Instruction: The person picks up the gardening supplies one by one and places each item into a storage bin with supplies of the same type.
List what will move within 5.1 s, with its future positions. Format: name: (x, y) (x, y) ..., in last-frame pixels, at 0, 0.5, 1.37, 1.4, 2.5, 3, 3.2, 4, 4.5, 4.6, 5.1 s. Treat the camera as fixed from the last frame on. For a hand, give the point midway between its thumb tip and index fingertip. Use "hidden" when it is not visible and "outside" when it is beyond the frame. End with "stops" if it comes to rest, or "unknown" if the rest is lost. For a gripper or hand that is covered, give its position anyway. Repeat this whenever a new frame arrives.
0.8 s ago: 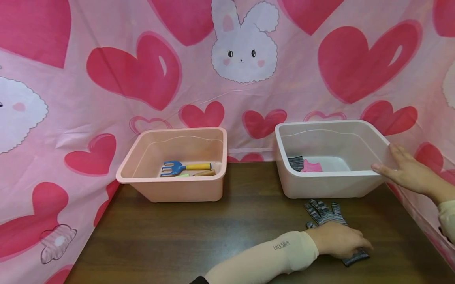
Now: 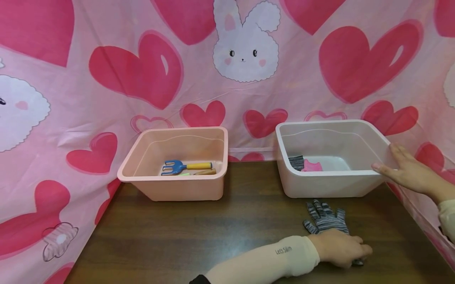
gray striped gardening glove: (333, 226) (337, 224) (350, 235) (350, 234) (341, 200) (320, 179) (312, 170) (288, 136) (294, 130) (297, 131) (310, 135)
left hand: (362, 264) (367, 252) (368, 223) (368, 222) (346, 180) (324, 156) (316, 147) (293, 116) (303, 107) (307, 106) (323, 111)

